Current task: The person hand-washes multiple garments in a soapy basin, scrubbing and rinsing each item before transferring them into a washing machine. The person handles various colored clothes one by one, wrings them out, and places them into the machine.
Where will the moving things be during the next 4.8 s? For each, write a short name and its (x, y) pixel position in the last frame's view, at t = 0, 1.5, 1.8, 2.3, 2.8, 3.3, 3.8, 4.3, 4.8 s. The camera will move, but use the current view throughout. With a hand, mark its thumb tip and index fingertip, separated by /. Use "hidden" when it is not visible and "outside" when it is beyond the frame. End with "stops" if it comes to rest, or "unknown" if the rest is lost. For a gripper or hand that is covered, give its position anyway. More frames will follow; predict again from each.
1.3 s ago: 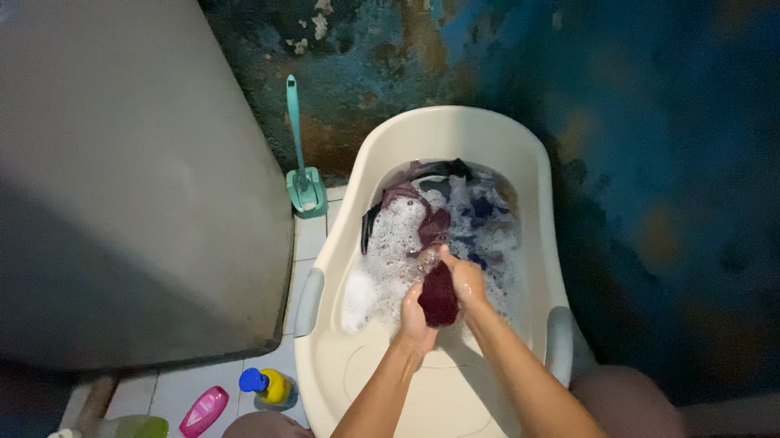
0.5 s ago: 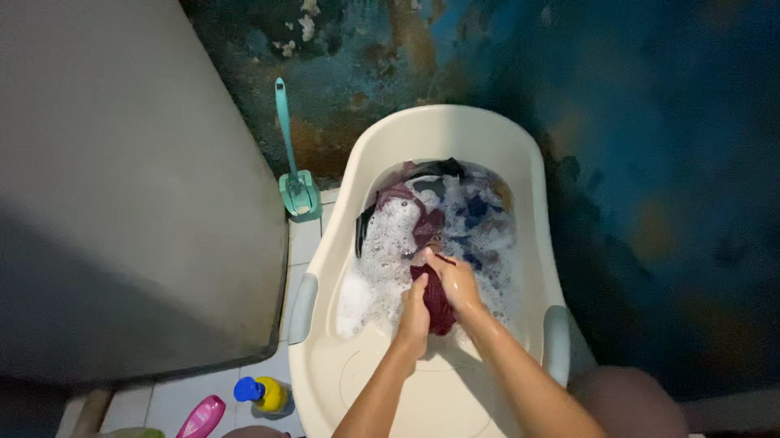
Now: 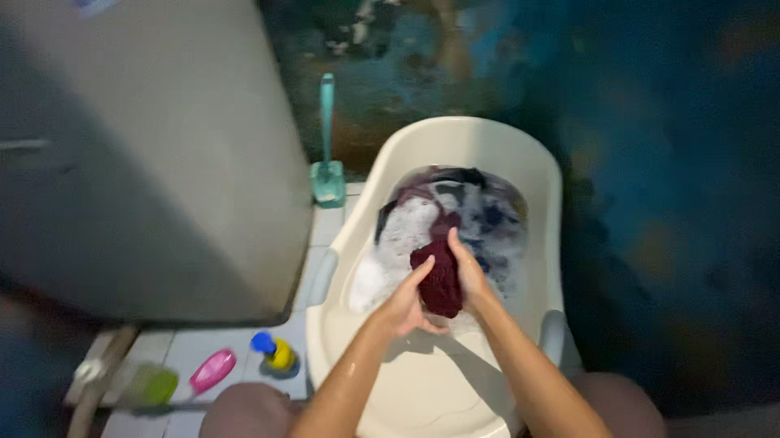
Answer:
maroon garment: (439, 280) outside outside stops
light brown garment: hidden hidden hidden hidden (390, 283) (426, 270) (418, 303) (427, 271) (419, 303)
left hand: (425, 264)/(439, 274) outside (77, 376)/(49, 349) (381, 306)/(388, 288) (373, 309)/(377, 294) (415, 277)/(428, 282) (406, 281)/(422, 286) (404, 274)/(410, 271) (409, 275)/(423, 288)
right hand: (445, 232)/(425, 246) outside (40, 408)/(18, 378) (420, 296)/(439, 272) (389, 305)/(392, 291) (442, 234)/(435, 219) (414, 261)/(410, 283) (467, 227)/(453, 236) (417, 258)/(418, 275)

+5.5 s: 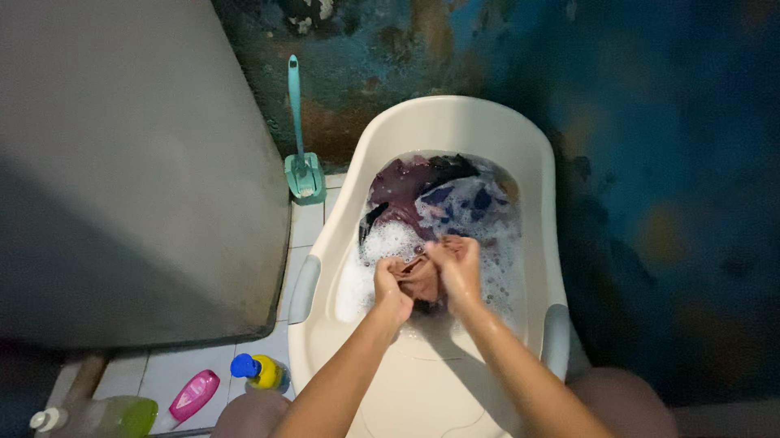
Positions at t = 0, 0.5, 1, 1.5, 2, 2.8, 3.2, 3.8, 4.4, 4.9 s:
light brown garment: (420, 280) (424, 286) (428, 293) (366, 286) (272, 276) outside stops
navy blue garment: hidden (454, 277) hidden hidden hidden hidden (424, 310) (435, 284) (428, 286) (410, 278)
left hand: (387, 253)/(404, 255) (419, 277)/(436, 275) (416, 250)/(439, 271) (403, 275)/(409, 296) (232, 250)/(254, 267) outside (403, 290)/(388, 295) (412, 275)/(431, 275) (414, 273)/(425, 272) (401, 279)/(416, 277)
right hand: (425, 249)/(440, 247) (422, 270)/(421, 282) (426, 248)/(427, 253) (414, 278)/(416, 287) (356, 256)/(366, 249) (102, 402)/(109, 346) (420, 326)/(436, 302) (455, 245)/(450, 233) (442, 249)/(436, 257) (402, 276)/(410, 278)

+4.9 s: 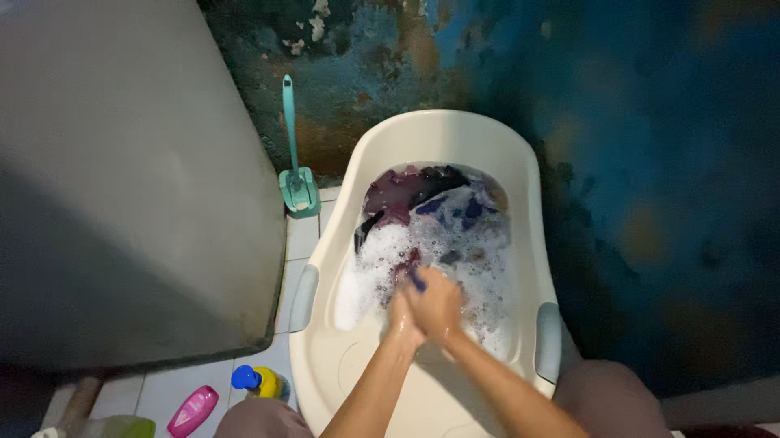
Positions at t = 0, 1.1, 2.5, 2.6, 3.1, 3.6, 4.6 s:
navy blue garment: (417, 281) (446, 296) (434, 278) (381, 268) hidden hidden hidden
left hand: (407, 283)/(423, 280) (428, 281)/(442, 282) (441, 273)/(414, 266) (396, 257)/(364, 240) outside (184, 352)/(170, 333) (418, 250)/(431, 258)
right hand: (410, 278)/(417, 281) (447, 244)/(453, 267) (452, 238)/(447, 244) (405, 262)/(392, 236) outside (218, 363)/(205, 319) (435, 227)/(431, 234)

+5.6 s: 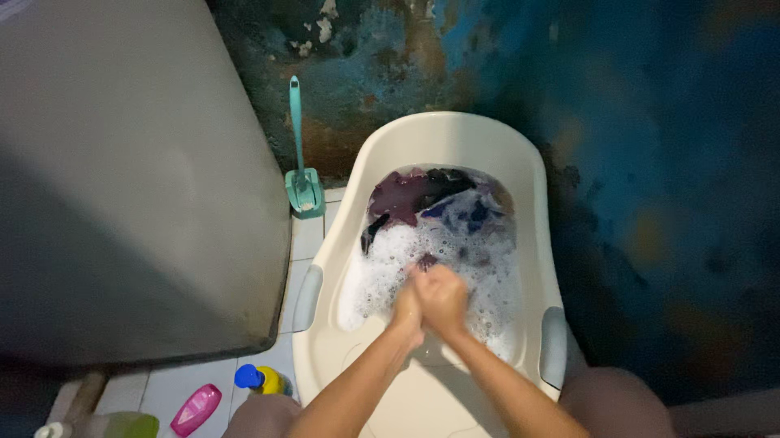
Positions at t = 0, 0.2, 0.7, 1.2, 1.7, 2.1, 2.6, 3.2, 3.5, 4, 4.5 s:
pale peach garment: hidden hidden (417, 296) (38, 420) outside hidden hidden hidden hidden hidden hidden
navy blue garment: (461, 212) (461, 212) (461, 212) (461, 212) (461, 212) (461, 212) (461, 212) (444, 254) (426, 299) (425, 281) (424, 310)
left hand: (417, 272)/(434, 280) (413, 279)/(426, 294) (410, 262)/(426, 274) (33, 414)/(14, 400) outside (377, 262)/(363, 240) (430, 257)/(425, 223) (416, 281)/(420, 283) (403, 285)/(411, 271) (375, 289)/(375, 282) (393, 306)/(388, 306)
right hand: (415, 266)/(431, 286) (415, 277)/(418, 307) (438, 261)/(413, 268) (29, 433)/(35, 378) outside/(5, 389) (388, 270)/(416, 241) (448, 262)/(458, 232) (460, 279)/(449, 260) (438, 298)/(434, 281) (439, 246)/(446, 235) (420, 325)/(414, 308)

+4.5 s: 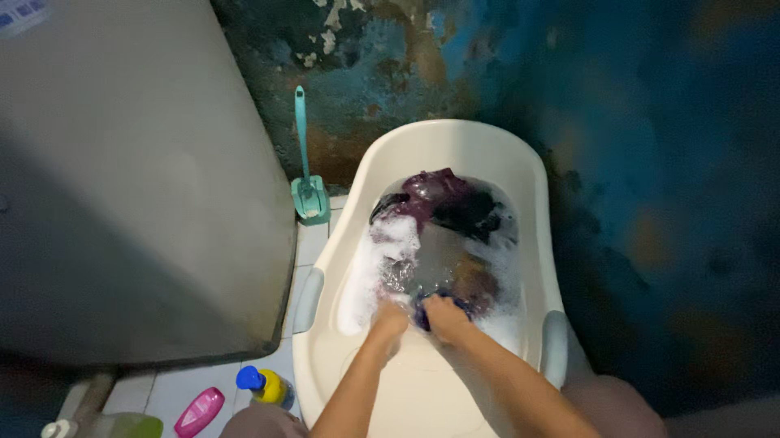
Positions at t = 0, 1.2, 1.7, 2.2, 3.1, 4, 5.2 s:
navy blue garment: (436, 309) (415, 277) (427, 278) (439, 304) (436, 316) outside hidden
mauve garment: (479, 290) (479, 290) (479, 290) (479, 290) (479, 290) hidden (432, 220)
left hand: (404, 306)/(399, 306) (419, 276)/(437, 278) (410, 287)/(426, 289) (425, 294)/(433, 298) (421, 301)/(423, 322) outside (409, 256)/(431, 264)
right hand: (432, 325)/(425, 308) (394, 294)/(412, 283) (429, 246)/(429, 249) (432, 261)/(441, 272) (441, 293)/(440, 297) (20, 415)/(34, 335) (437, 163)/(430, 162)

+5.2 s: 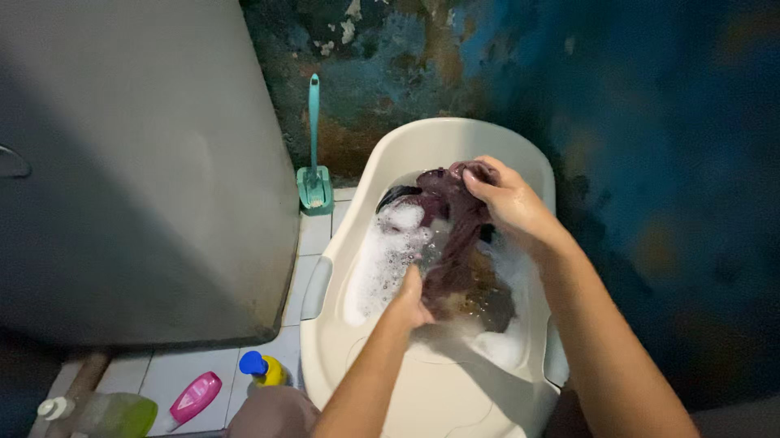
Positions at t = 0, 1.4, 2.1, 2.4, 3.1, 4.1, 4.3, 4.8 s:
mauve garment: (461, 237) (440, 325) (423, 306) (427, 306) (438, 305) outside outside outside
left hand: (420, 266)/(441, 275) (427, 282)/(447, 284) (413, 283)/(433, 285) (414, 287)/(429, 289) (452, 327)/(452, 323) outside outside (354, 289)/(326, 256)
right hand: (465, 175)/(457, 174) (430, 261)/(433, 284) (415, 287)/(419, 300) (433, 275)/(433, 286) (419, 288)/(432, 293) outside outside (401, 281)/(415, 269)

